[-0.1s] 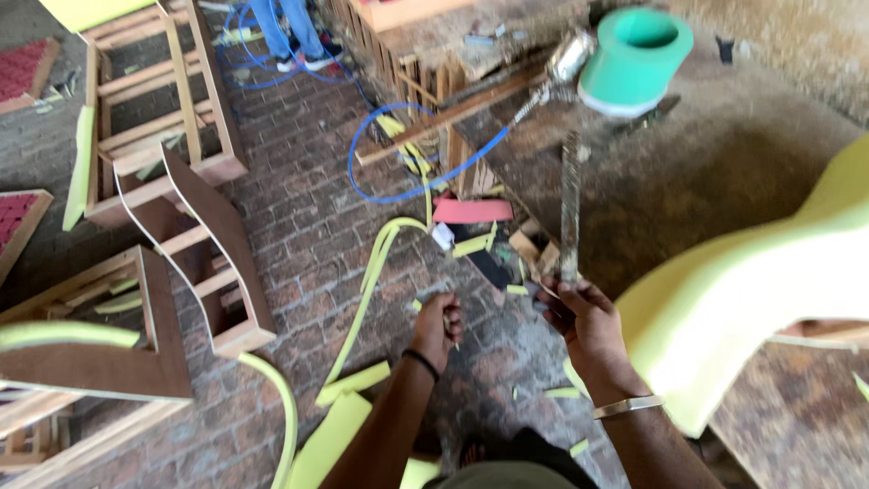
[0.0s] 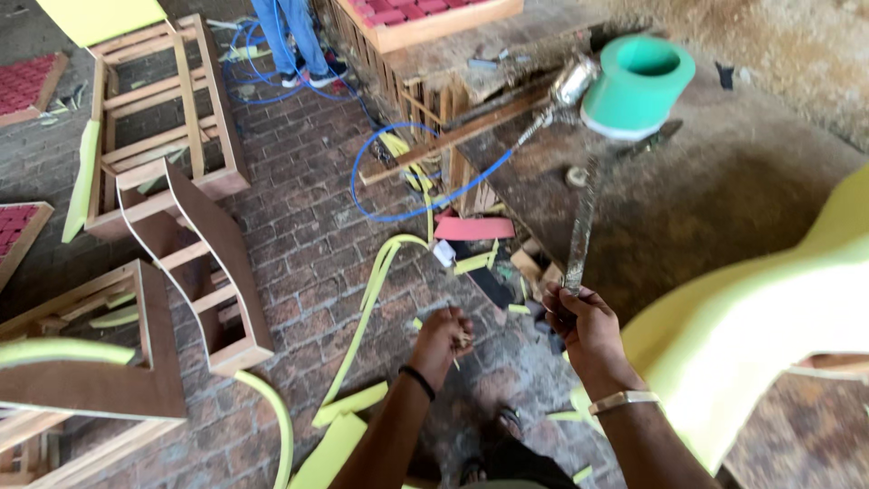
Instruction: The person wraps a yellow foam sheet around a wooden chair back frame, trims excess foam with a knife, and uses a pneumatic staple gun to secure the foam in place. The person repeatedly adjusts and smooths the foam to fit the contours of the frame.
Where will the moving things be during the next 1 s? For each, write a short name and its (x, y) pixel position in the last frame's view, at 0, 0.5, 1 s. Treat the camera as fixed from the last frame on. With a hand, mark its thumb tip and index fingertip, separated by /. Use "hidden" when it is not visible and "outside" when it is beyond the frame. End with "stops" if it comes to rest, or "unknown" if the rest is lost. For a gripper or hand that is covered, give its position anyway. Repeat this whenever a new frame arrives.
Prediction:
long metal knife blade: (581, 231) (587, 202) (611, 190)
left hand: (458, 326)/(459, 319) (442, 257)/(442, 253) (455, 196)/(454, 193)
right hand: (567, 292)/(567, 287) (554, 239)/(561, 238) (589, 224)/(591, 226)

